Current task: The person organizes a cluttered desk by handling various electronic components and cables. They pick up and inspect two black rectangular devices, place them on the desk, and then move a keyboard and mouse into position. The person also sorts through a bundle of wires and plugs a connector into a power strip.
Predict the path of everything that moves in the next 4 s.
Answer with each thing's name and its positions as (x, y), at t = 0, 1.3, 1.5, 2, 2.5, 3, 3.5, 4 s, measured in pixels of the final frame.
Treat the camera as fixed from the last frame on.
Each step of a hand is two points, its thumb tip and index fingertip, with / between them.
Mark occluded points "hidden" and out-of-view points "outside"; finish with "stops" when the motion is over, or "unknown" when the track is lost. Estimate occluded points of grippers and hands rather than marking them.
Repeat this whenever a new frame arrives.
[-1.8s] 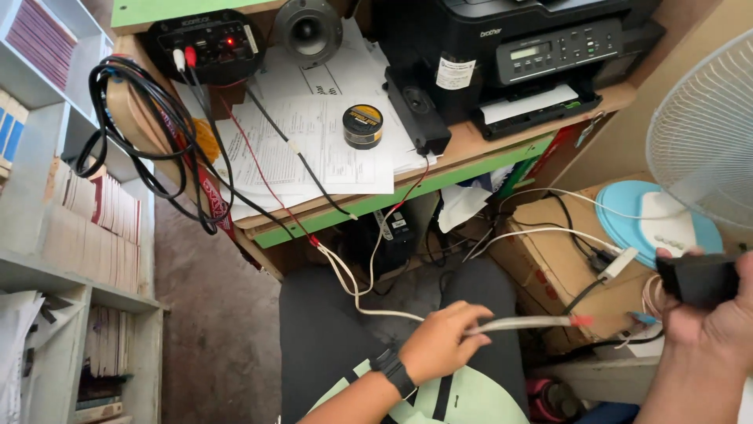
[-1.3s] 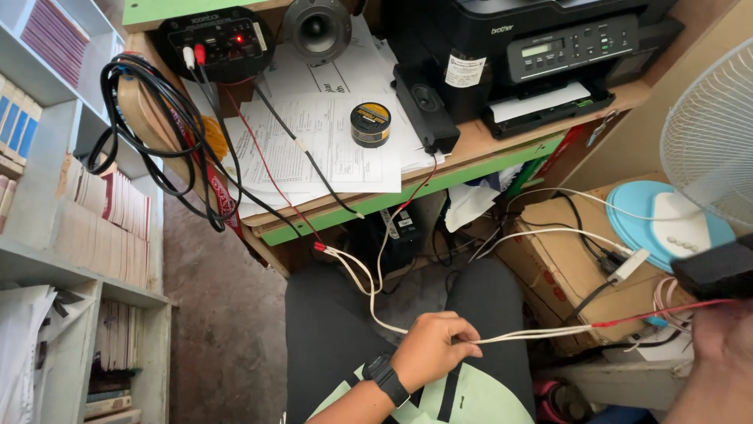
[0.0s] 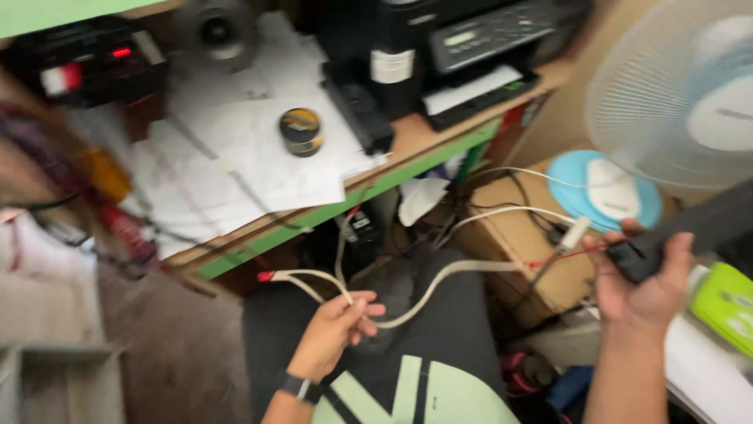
black rectangular speaker: (688, 233) (707, 235) (669, 241) (630, 235) (618, 192) (621, 185) (606, 179) (511, 159)
white speaker wire with red ends: (379, 323) (379, 304) (379, 304) (377, 294) (364, 286) (366, 309) (355, 303) (339, 332)
left hand: (364, 299)/(374, 297) (351, 295)/(350, 285) (356, 299)/(356, 289) (343, 286)/(351, 282) (422, 317)/(419, 285) (420, 320)/(436, 309) (398, 307)/(418, 286) (392, 302)/(409, 299)
right hand: (684, 237)/(638, 226) (645, 235)/(677, 243) (629, 234)/(689, 238) (598, 237)/(655, 221) (556, 215)/(580, 204) (563, 208)/(592, 188) (544, 210)/(573, 188) (479, 211)/(487, 184)

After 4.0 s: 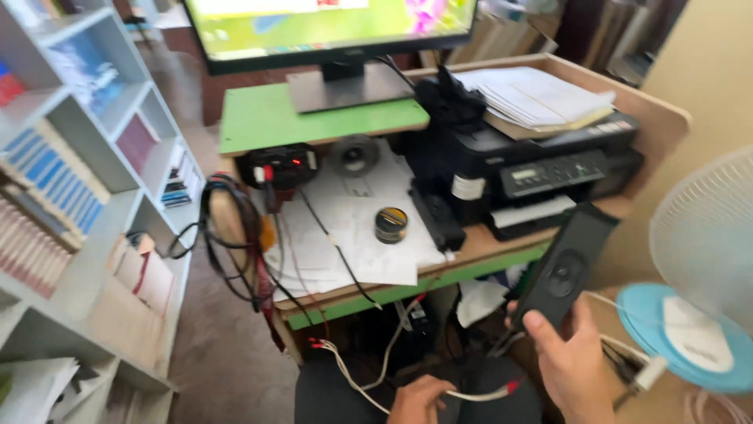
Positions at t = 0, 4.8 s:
black rectangular speaker: (565, 271) (361, 326)
left hand: (442, 390)/(458, 392) (370, 333)/(376, 326)
right hand: (534, 311)/(542, 290) (401, 299)/(396, 305)

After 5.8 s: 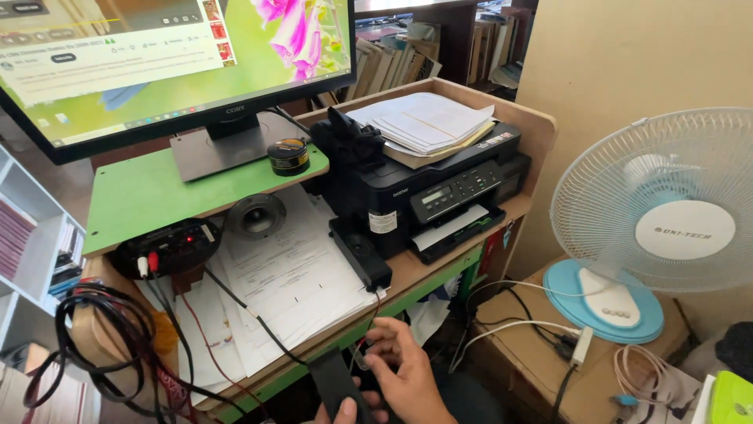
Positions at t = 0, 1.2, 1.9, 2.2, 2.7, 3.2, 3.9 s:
black rectangular speaker: (338, 389) (350, 308) (312, 284) (276, 272) (248, 272) stops
left hand: (347, 390)/(357, 383) (360, 359)/(352, 325) (369, 384)/(374, 374) (362, 384)/(343, 363) (351, 383)/(336, 365) (346, 394)/(324, 378) outside
right hand: (371, 352)/(373, 320) (360, 346)/(378, 305) (319, 310)/(339, 275) (278, 292)/(298, 261) (241, 300)/(266, 267) (281, 265)/(282, 248) (317, 296)/(299, 293)

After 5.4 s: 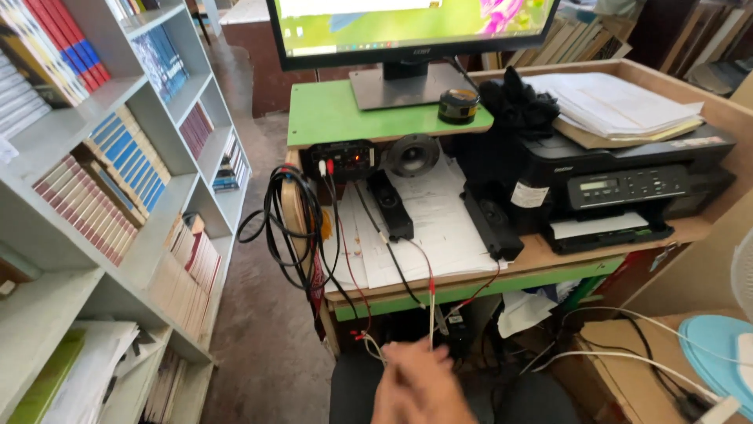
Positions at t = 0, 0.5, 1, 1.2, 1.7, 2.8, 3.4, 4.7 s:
black rectangular speaker: (389, 206) (389, 206) (389, 206) (389, 206) (389, 206) (391, 200) (415, 220) (445, 228)
white speaker wire with red ends: (376, 351) (376, 351) (376, 351) (376, 351) (376, 351) (376, 351) (423, 327) (446, 359)
left hand: (413, 366)/(433, 356) (532, 341)/(509, 297) (476, 332)/(498, 326) (457, 304)/(478, 312) (414, 303)/(417, 295) (389, 311)/(387, 301) (398, 327)/(399, 311) (434, 323)/(428, 303)
right hand: (404, 358)/(397, 338) (556, 347)/(518, 298) (533, 343)/(491, 316) (477, 349)/(463, 312) (452, 291)/(448, 274) (402, 218)/(405, 197) (448, 232)/(442, 219) (472, 251)/(472, 234)

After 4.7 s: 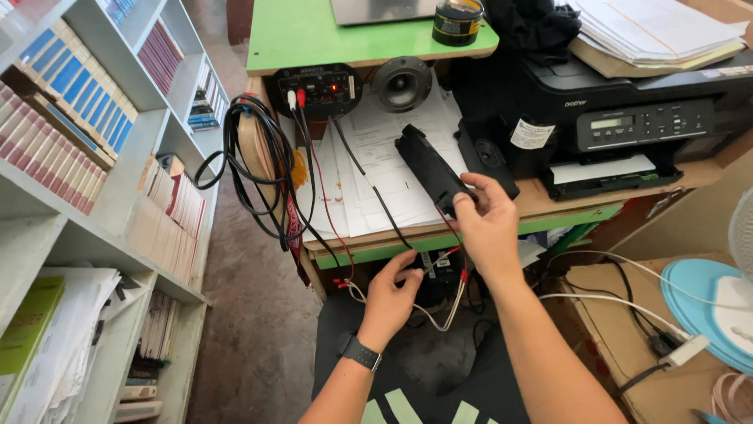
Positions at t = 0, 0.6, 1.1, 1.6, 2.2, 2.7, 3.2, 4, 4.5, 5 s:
black rectangular speaker: (434, 172) (403, 241) (379, 259) (390, 252) (364, 244) (324, 225) (351, 237) (414, 257) (429, 263) (418, 249)
black rectangular speaker: (487, 158) (487, 158) (483, 158) (483, 203) (550, 218) (541, 240) (547, 291) (516, 284) (517, 271) (516, 238)
white speaker wire with red ends: (426, 314) (414, 364) stops
left hand: (418, 273)/(414, 252) (407, 245)/(424, 242) (378, 263)/(397, 248) (367, 256)/(400, 242) (344, 256)/(377, 236) (325, 253)/(340, 217) (413, 247)/(367, 195) (451, 264)/(426, 266) (424, 253)/(436, 236) (426, 258)/(428, 221)
right hand: (462, 198)/(463, 179) (423, 295)/(439, 256) (480, 194)/(500, 172) (501, 254)/(519, 229) (562, 283)/(592, 256) (565, 312)/(596, 285) (570, 368)/(605, 346) (535, 352)/(565, 327) (534, 331)/(564, 312) (535, 306)/(562, 281)

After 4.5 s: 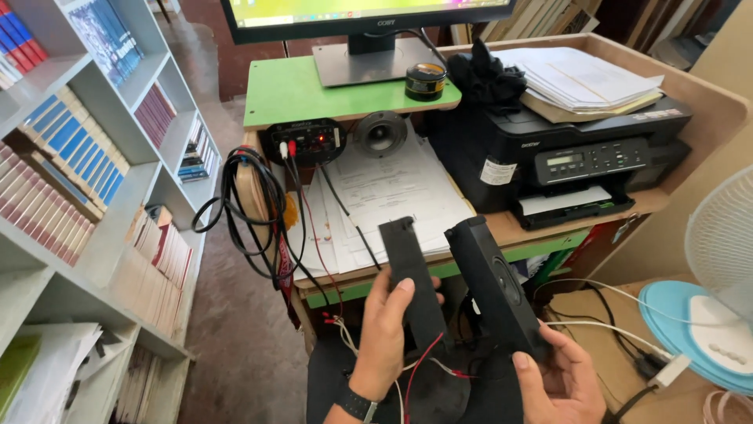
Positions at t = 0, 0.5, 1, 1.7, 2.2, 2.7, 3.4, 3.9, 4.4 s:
black rectangular speaker: (413, 286) (402, 274) (397, 299) (394, 303) (348, 324) (333, 327) (363, 255) (381, 215) (373, 199)
black rectangular speaker: (495, 291) (492, 260) (460, 269) (433, 285) (383, 309) (370, 312) (400, 243) (413, 206) (406, 194)
thin black cable with tape band: (353, 220) (353, 220) (353, 220) (353, 220) (353, 220) (353, 220) (451, 223) (346, 218) (349, 206)
left hand: (409, 277)/(419, 263) (410, 282)/(411, 249) (411, 284)/(422, 275) (384, 296)/(414, 279) (331, 308)/(377, 278) (316, 310)/(355, 284) (361, 225)/(385, 223) (375, 185)/(397, 186) (385, 175)/(397, 184)
right hand: (516, 348)/(543, 328) (516, 323)/(538, 299) (485, 331)/(504, 306) (451, 356)/(475, 323) (442, 320)/(432, 307) (388, 297)/(392, 299) (457, 229)/(456, 236) (414, 280)/(401, 289) (419, 217)/(433, 198)

